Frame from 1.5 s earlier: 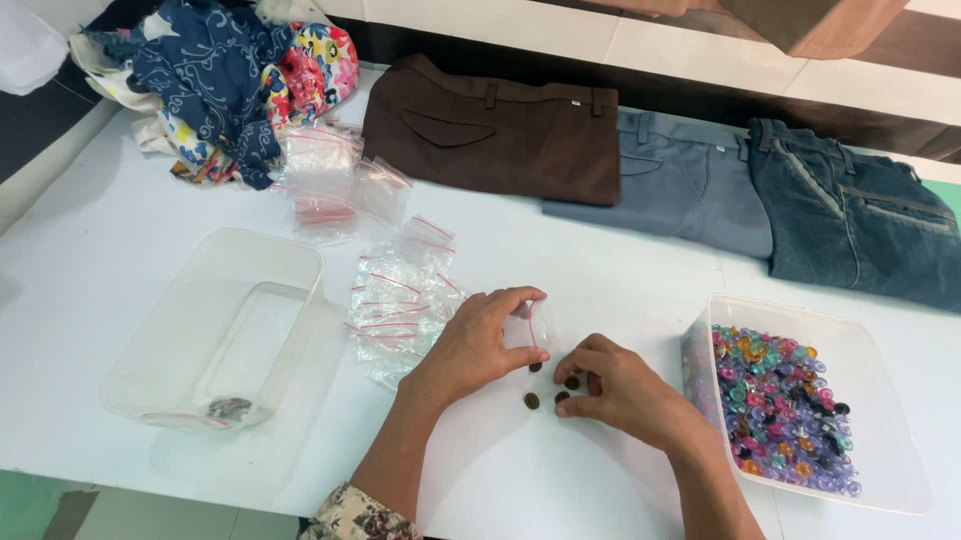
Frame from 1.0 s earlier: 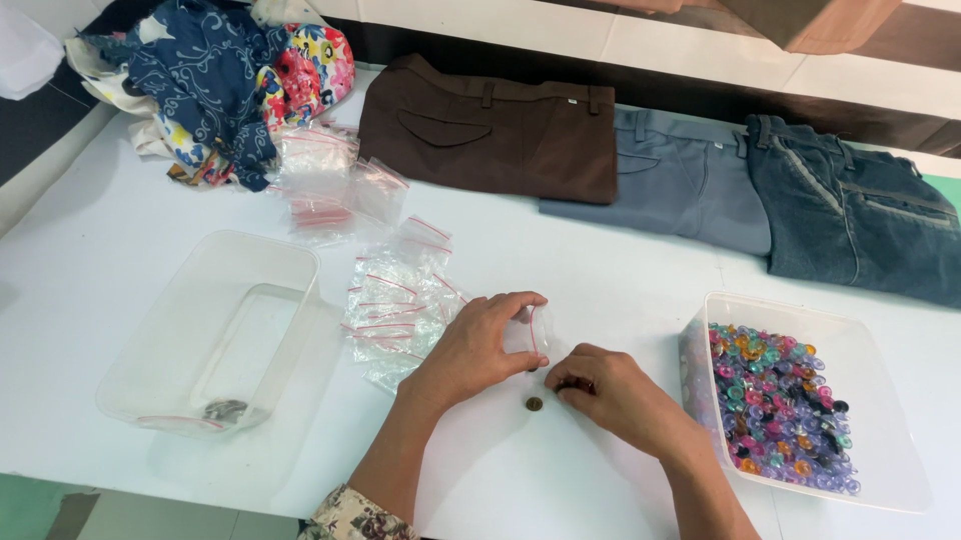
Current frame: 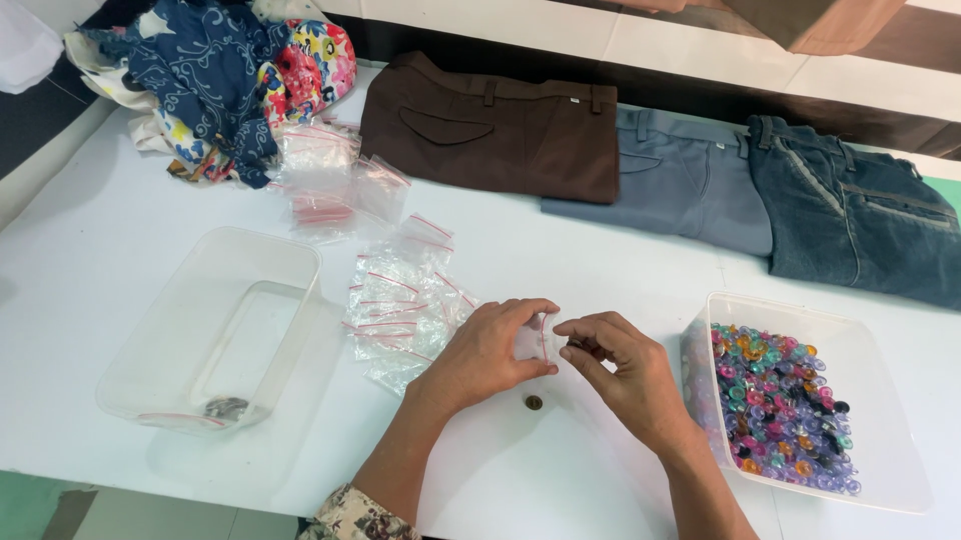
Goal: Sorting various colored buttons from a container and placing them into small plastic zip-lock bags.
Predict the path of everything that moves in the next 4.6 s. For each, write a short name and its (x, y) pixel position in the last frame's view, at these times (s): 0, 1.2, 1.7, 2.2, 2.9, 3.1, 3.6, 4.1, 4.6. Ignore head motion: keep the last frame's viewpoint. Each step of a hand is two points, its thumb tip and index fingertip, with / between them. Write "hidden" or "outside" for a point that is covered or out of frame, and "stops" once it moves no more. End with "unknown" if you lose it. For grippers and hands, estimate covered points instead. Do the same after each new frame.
small clear zip-lock bag: (536, 339) (522, 321) (535, 334) (535, 339) (535, 341) (536, 341) (533, 337) (559, 326) (576, 322)
left hand: (553, 370)/(557, 315) (538, 353)/(538, 299) (549, 365)/(550, 309) (553, 371)/(556, 314) (554, 372)/(557, 316) (554, 372)/(558, 316) (538, 316)/(566, 291) (560, 333)/(571, 305) (568, 356)/(564, 330)
right hand: (569, 353)/(557, 334) (531, 408)/(518, 404) (574, 347)/(563, 336) (570, 348)/(556, 336) (568, 350)/(554, 335) (571, 348)/(556, 328) (588, 329)/(583, 306) (570, 333)/(571, 329) (580, 324)/(582, 324)

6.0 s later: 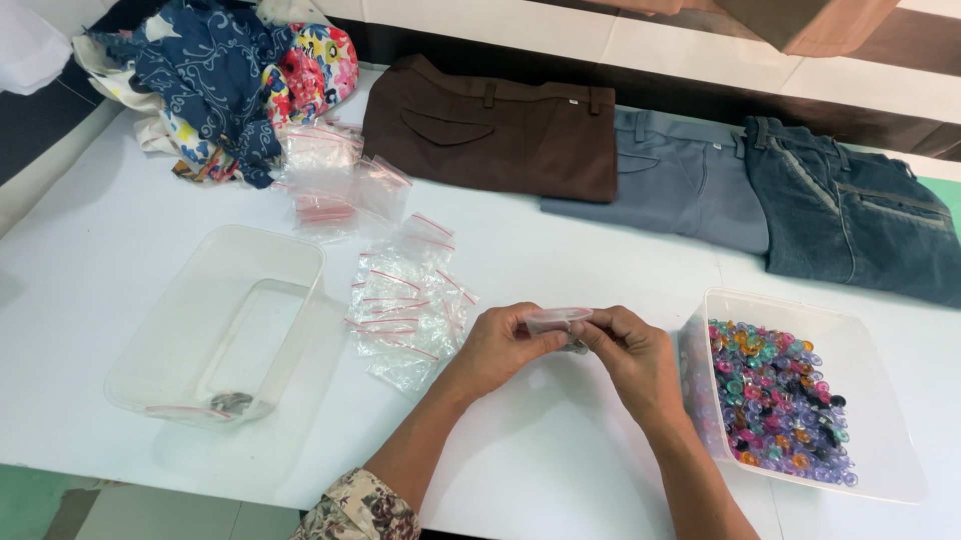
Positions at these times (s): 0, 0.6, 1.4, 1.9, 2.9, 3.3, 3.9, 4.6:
small clear zip-lock bag: (560, 326) (561, 320) (565, 326) (559, 325) (518, 335) (338, 376) (176, 381) (187, 409)
left hand: (569, 342)/(561, 337) (567, 324)/(561, 325) (566, 328)/(557, 327) (569, 332)/(552, 337) (507, 320)/(511, 311) (187, 421)/(182, 376) (182, 434)/(177, 415) (193, 435)/(179, 379)
right hand: (572, 322)/(575, 328) (567, 322)/(568, 321) (564, 327)/(567, 327) (578, 318)/(579, 313) (551, 328)/(545, 328) (386, 341)/(383, 342) (181, 348)/(185, 355) (182, 390)/(192, 409)

